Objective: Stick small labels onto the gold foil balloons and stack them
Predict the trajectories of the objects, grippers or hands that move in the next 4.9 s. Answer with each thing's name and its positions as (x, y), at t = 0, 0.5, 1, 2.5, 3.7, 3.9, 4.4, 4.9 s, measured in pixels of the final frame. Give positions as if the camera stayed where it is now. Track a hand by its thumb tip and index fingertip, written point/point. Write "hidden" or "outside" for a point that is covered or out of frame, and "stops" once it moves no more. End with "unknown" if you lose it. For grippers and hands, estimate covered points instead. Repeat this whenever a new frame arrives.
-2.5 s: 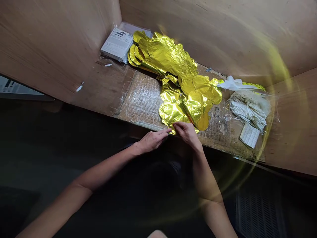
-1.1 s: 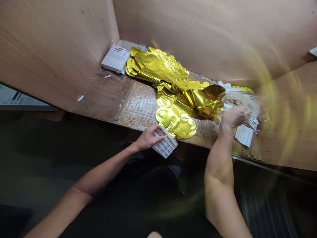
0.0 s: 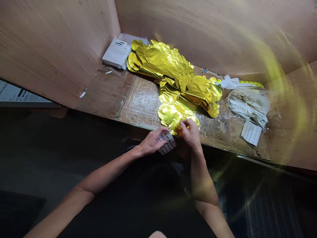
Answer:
sheet of small labels: (166, 142) (164, 140) (166, 140) (166, 138) (160, 139) (161, 142) (160, 143) hidden
gold foil balloon: (177, 112) (177, 112) (178, 112) (202, 92) (200, 98) stops
left hand: (212, 143)/(215, 132) (213, 141)/(211, 130) (207, 143)/(217, 134) (213, 140)/(214, 133) (206, 141)/(206, 137) (207, 139)/(206, 133) (207, 140)/(205, 135) (206, 146)/(212, 147)
right hand: (226, 125)/(225, 128) (214, 134)/(211, 132) (220, 125)/(223, 130) (272, 101)/(273, 100) (218, 141)/(215, 135) (219, 139)/(215, 137) (218, 142)/(213, 138) (220, 127)/(221, 131)

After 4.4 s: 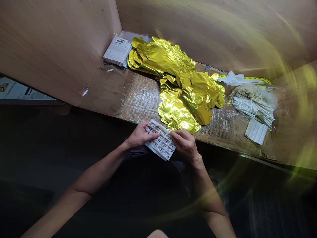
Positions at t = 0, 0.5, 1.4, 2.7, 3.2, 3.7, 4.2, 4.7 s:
sheet of small labels: (160, 139) hidden hidden (161, 144) (162, 140) (163, 136) (164, 132) (164, 136)
gold foil balloon: (176, 112) (175, 111) (185, 112) (199, 95) (199, 95) (199, 95) hidden hidden
gold foil balloon: hidden hidden (168, 113) (168, 113) (174, 108) (172, 109) (210, 88) (201, 92)
left hand: (207, 137)/(205, 132) (206, 143)/(213, 145) (210, 142)/(215, 143) (205, 140)/(211, 135) (204, 142)/(211, 143) unknown
right hand: (219, 139)/(213, 136) (221, 124)/(221, 128) (245, 106)/(246, 112) (225, 122)/(224, 125) (221, 121)/(223, 122) (222, 119)/(227, 125) (275, 97)/(274, 96) (223, 132)/(225, 137)

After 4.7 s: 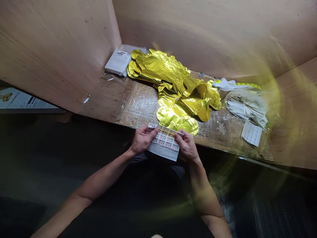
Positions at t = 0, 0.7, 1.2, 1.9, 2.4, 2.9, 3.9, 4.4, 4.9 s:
sheet of small labels: (164, 141) (163, 145) (162, 148) (159, 153) (164, 149) (161, 142) (159, 146) (160, 145) (163, 151)
gold foil balloon: (176, 116) (176, 116) (176, 116) (176, 117) (187, 110) (201, 99) stops
left hand: (205, 133)/(204, 131) (209, 137)/(206, 135) (207, 138)/(205, 135) (208, 147)/(211, 146) (209, 141)/(212, 137) (205, 132)/(202, 129) (206, 137)/(203, 130) (207, 137)/(205, 134) (208, 142)/(209, 136)
right hand: (221, 136)/(224, 141) (218, 138)/(216, 133) (217, 138)/(215, 138) (220, 127)/(223, 129) unknown

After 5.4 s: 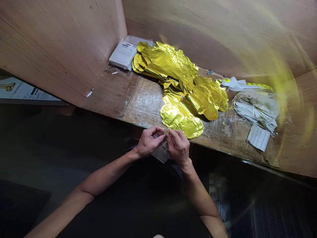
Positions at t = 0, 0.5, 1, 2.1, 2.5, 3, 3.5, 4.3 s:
sheet of small labels: (162, 145) (162, 141) (163, 143) (161, 142) (165, 142) (167, 140) (165, 142) (163, 143)
left hand: (211, 137)/(210, 134) (212, 139)/(210, 130) (212, 140)/(211, 131) (211, 140)/(209, 131) (212, 140)/(208, 133) (211, 141)/(207, 133) (209, 141)/(204, 132) (209, 140)/(205, 130)
right hand: (215, 137)/(213, 131) (217, 137)/(214, 132) (218, 137)/(216, 134) (216, 139)/(216, 134) (221, 140)/(221, 138) (222, 141)/(222, 143) (220, 141)/(219, 138) (221, 145)/(218, 144)

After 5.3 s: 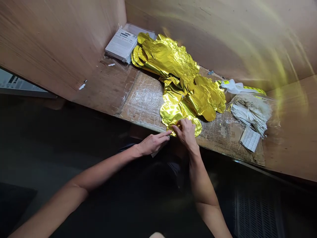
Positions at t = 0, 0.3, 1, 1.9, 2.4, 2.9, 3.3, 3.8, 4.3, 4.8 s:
sheet of small labels: (157, 151) (157, 150) (162, 133) (156, 136) (154, 136) (149, 139) (155, 144) (159, 143) (159, 145) (165, 146)
gold foil balloon: (179, 112) (178, 113) (212, 94) stops
left hand: (209, 144)/(217, 143) (209, 144)/(217, 143) (208, 130)/(204, 123) (204, 130)/(198, 123) (202, 129)/(196, 122) (203, 132)/(195, 124) (202, 132)/(197, 135) (213, 139)/(209, 134) (212, 137)/(208, 133) (211, 139)/(211, 131)
right hand: (221, 125)/(223, 126) (226, 121)/(229, 127) (223, 135)/(220, 132) (222, 138)/(221, 137) unknown

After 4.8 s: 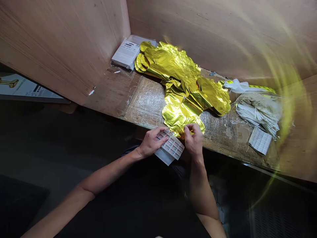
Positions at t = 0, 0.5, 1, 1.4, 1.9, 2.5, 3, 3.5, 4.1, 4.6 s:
sheet of small labels: (169, 146) (164, 141) (162, 150) (167, 151) (169, 148) (166, 144) (167, 146) (168, 147) (169, 148) (164, 132)
gold foil balloon: (182, 114) (182, 114) (182, 115) (182, 112) (216, 102) (204, 106) (204, 106) (204, 106) (204, 106) hidden
gold foil balloon: hidden hidden hidden hidden (179, 119) (179, 119) (179, 119) (180, 118) (194, 113) (210, 96)
left hand: (214, 140)/(214, 132) (213, 138)/(210, 131) (211, 144)/(218, 142) (213, 146)/(215, 141) (215, 141)/(215, 135) (216, 140)/(214, 132) (215, 141)/(215, 133) (212, 144)/(219, 139) (215, 143)/(217, 139) (203, 129)/(199, 125)
right hand: (232, 129)/(231, 132) (217, 135)/(215, 134) (224, 128)/(225, 131) (226, 126)/(227, 130) (290, 101)/(287, 100) (219, 133)/(215, 133) (222, 134)/(220, 134) (225, 127)/(228, 129) (260, 110)/(260, 116) (281, 112)/(285, 109)

